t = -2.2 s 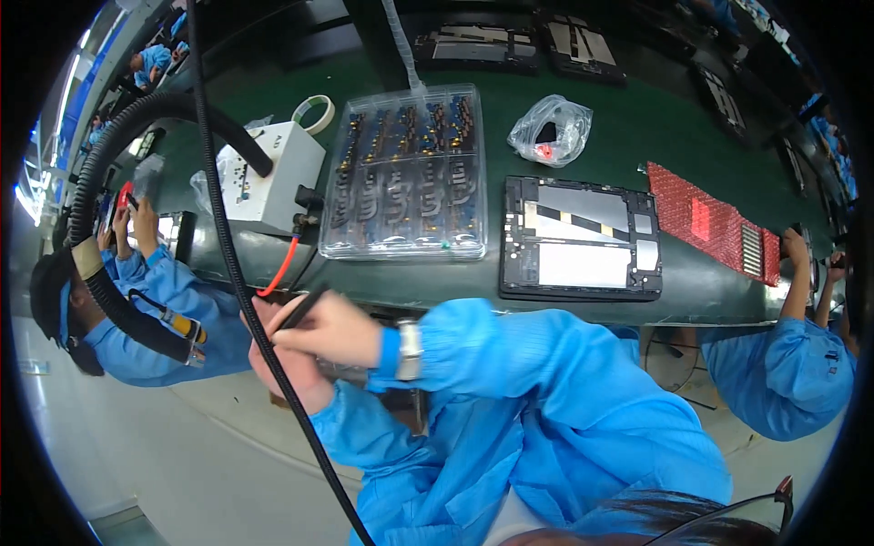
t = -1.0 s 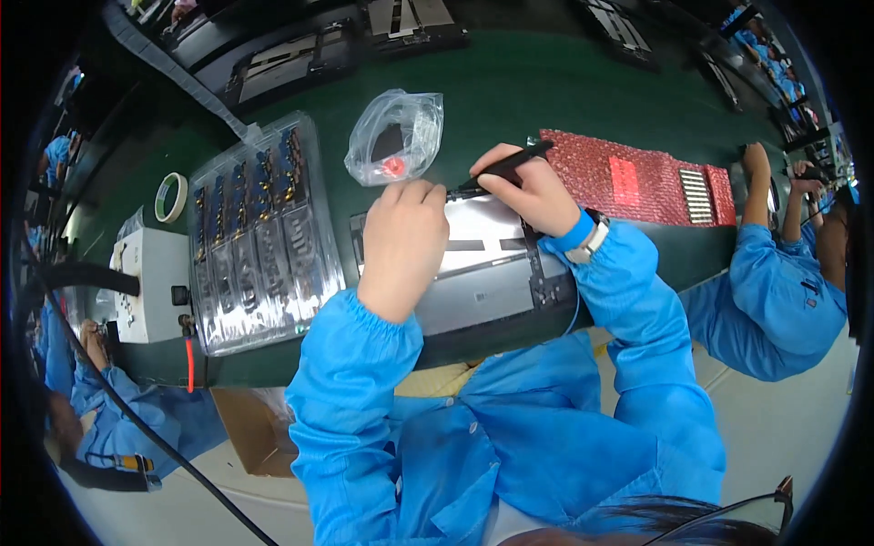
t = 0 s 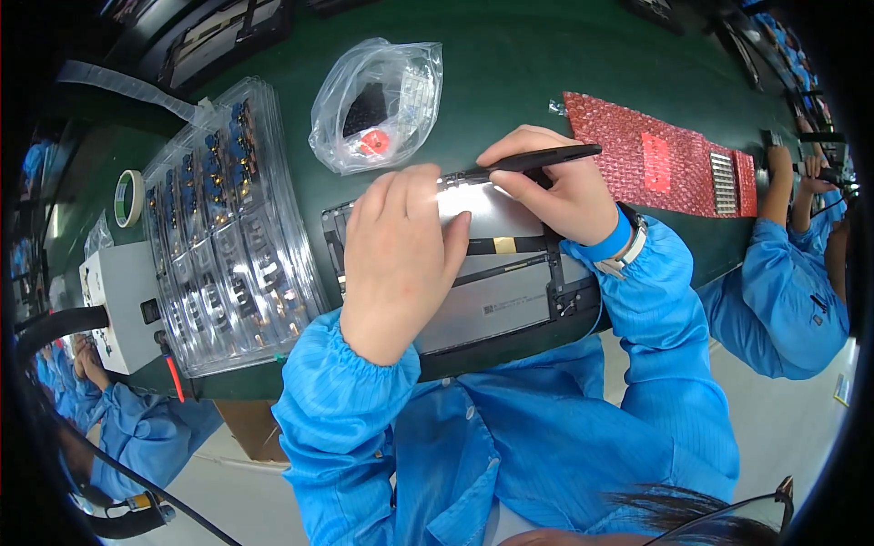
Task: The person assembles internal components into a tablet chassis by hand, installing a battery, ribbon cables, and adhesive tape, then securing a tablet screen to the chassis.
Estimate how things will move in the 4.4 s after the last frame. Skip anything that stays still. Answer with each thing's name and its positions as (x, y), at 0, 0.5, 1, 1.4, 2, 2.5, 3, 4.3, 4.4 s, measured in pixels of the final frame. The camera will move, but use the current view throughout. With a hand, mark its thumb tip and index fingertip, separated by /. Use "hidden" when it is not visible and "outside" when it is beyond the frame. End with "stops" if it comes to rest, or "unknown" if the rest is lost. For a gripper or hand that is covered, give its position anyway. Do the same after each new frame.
black tweezers: (535, 160) (555, 145) (764, 380) (690, 349) (531, 337) (600, 296) (603, 314) (573, 319) (565, 317)
thin black ribbon cable: hidden hidden hidden hidden (339, 383) (549, 287) (555, 298) (505, 269) (488, 272)
left hand: (451, 217)/(437, 172) (456, 214)/(441, 174) (236, 312)/(222, 283) (154, 183)/(156, 168) (321, 358)/(314, 379) (523, 371)/(531, 367) (529, 336)/(554, 328) (268, 424)/(263, 422) (273, 419)/(268, 419)
right hand: (499, 178)/(486, 162) (518, 163)/(504, 150) (738, 370)/(733, 356) (661, 339)/(659, 327) (497, 349)/(459, 321) (551, 300)/(523, 285) (545, 317)/(543, 302) (529, 320)/(521, 303) (520, 320)/(511, 304)

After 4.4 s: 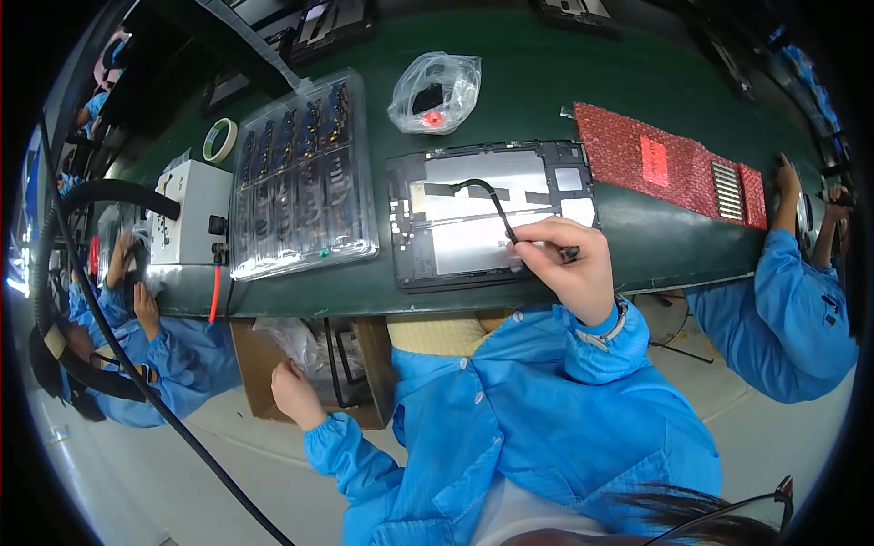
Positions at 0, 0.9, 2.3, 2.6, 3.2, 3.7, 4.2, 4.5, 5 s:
black tweezers: (560, 253) (571, 270) (558, 306) (546, 318) (622, 213) (500, 180) (502, 192) (584, 151) (555, 127)
thin black ribbon cable: (498, 207) (512, 253) (487, 284) (474, 293) (555, 176) (486, 148) (486, 148) (508, 145) (513, 151)
left hand: (291, 363)/(287, 363) (481, 255)/(483, 238) (307, 264)/(304, 257) (319, 262)/(320, 253) (432, 218)/(451, 182) (474, 174)/(472, 134) (473, 177)/(473, 113) (475, 183)/(489, 118) (469, 180)/(492, 133)
right hand: (523, 252)/(516, 236) (524, 273)/(517, 244) (497, 291)/(496, 281) (483, 303)/(484, 288) (568, 191)/(568, 175) (509, 166)/(506, 156) (515, 175)/(502, 159) (555, 143)/(548, 128) (548, 131)/(557, 125)

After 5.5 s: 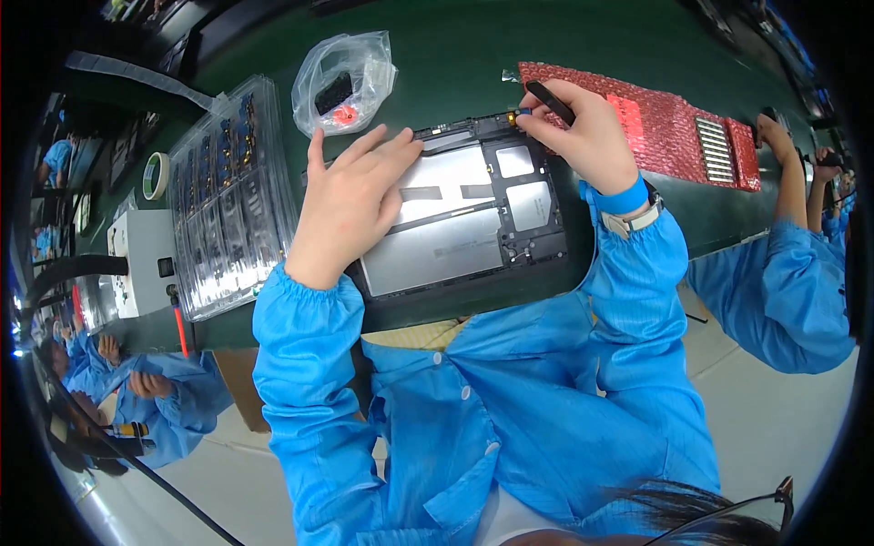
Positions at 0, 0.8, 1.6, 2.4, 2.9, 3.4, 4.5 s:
black tweezers: (549, 101) (533, 110) (538, 102) (454, 192) hidden hidden (589, 230)
tablet chassis with silver panel: (440, 209) (440, 209) (440, 209) (446, 237) (613, 167) (523, 213) (443, 213)
left hand: (383, 178)/(415, 142) (400, 179)/(418, 165) (396, 188)/(424, 155) (445, 328)/(468, 304) (528, 309)/(539, 226) (513, 300)/(579, 263) (355, 321)/(325, 294)
right hand: (524, 120)/(527, 105) (524, 128)/(527, 113) (523, 104)/(494, 65) (468, 172)/(440, 156) (559, 82)/(532, 9) (619, 77)/(592, 1) (580, 232)/(575, 199)

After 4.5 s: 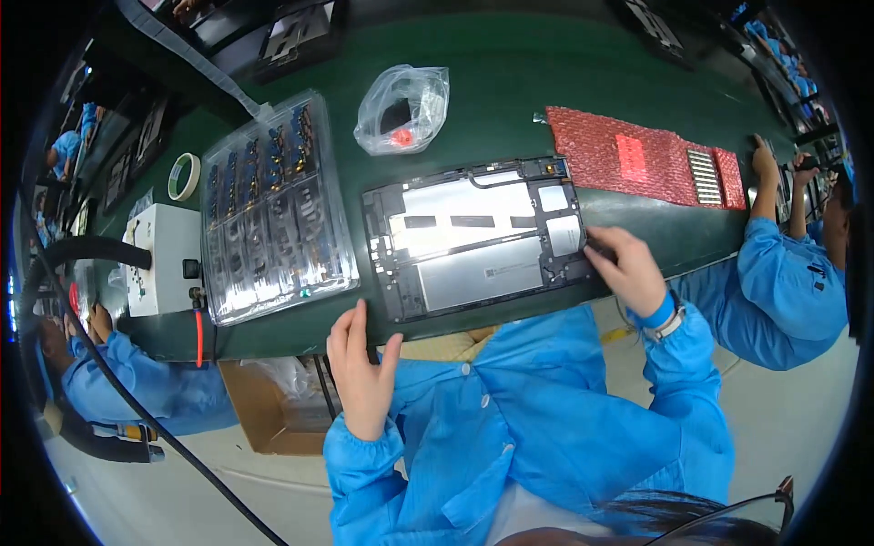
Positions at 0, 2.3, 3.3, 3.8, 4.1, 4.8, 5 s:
black tweezers: (601, 250) (512, 190) (654, 227) (575, 187) (561, 174) (690, 152) (726, 184)
tablet chassis with silver panel: (474, 238) (406, 13) stops
second tablet chassis with silver panel: (298, 34) (202, 80) (471, 239) (462, 257) (464, 261) (459, 257) (459, 252)
red bubble wrap bag: (642, 160) (642, 160) (642, 160) (642, 160) (653, 163) (680, 149) (687, 153)
left hand: (393, 333)/(366, 306) (199, 117)/(196, 118) (377, 329)/(358, 275) (390, 321)/(329, 266) (398, 332)/(337, 274) (392, 335)/(332, 278) (390, 327)/(333, 269)
right hand: (593, 252)/(588, 224) (493, 180)/(481, 175) (646, 215)/(619, 194) (576, 199)/(578, 179) (573, 183)/(576, 168) (660, 139)/(663, 136) (705, 174)/(704, 175)

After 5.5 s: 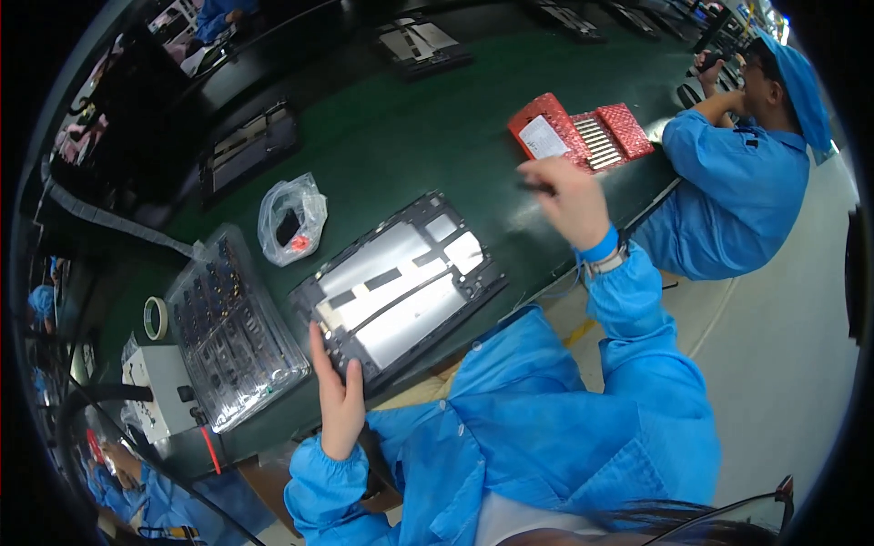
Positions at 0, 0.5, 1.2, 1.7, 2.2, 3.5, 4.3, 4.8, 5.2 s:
black tweezers: (538, 186) (459, 233) (309, 186) (327, 188) (321, 192) (401, 333) (399, 380) (242, 485) (237, 513)
second tablet chassis with silver panel: (393, 289) (398, 270) (385, 285) stops
left hand: (353, 360)/(313, 322) (393, 360)/(389, 321) (345, 251)/(312, 242) (348, 247)/(327, 240) (348, 248)/(329, 242) (281, 306)/(293, 243) (266, 352)/(265, 292) (250, 510)/(231, 489) (252, 527)/(243, 511)
right hand: (535, 190)/(528, 170) (467, 240)/(461, 204) (301, 211)/(293, 208) (318, 209)/(310, 200) (313, 210)/(308, 202) (387, 339)/(355, 327) (391, 377)/(360, 378) (242, 499)/(242, 498) (238, 523)/(245, 520)

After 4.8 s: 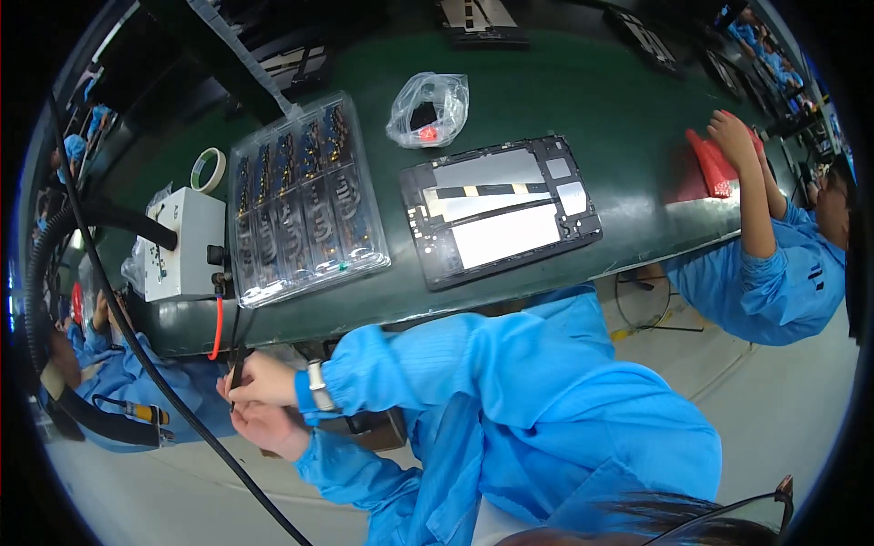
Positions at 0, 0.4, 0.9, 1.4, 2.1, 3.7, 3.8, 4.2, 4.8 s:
black tweezers: (238, 374) (214, 404) (212, 417) (382, 370) (525, 148) (537, 151) (538, 150) (568, 120) (625, 191)
left hand: (232, 404)/(220, 376) (221, 424)/(217, 405) (226, 420)/(222, 402) (261, 404)/(259, 372) (469, 165)/(472, 151) (475, 176)/(481, 159) unknown
right hand: (233, 390)/(232, 389) (212, 415)/(220, 415) (217, 434)/(219, 431) (353, 395)/(326, 382) (510, 157)/(500, 145) (515, 162)/(505, 146) (515, 161)/(506, 144) (546, 133)/(537, 128) (613, 192)/(601, 183)

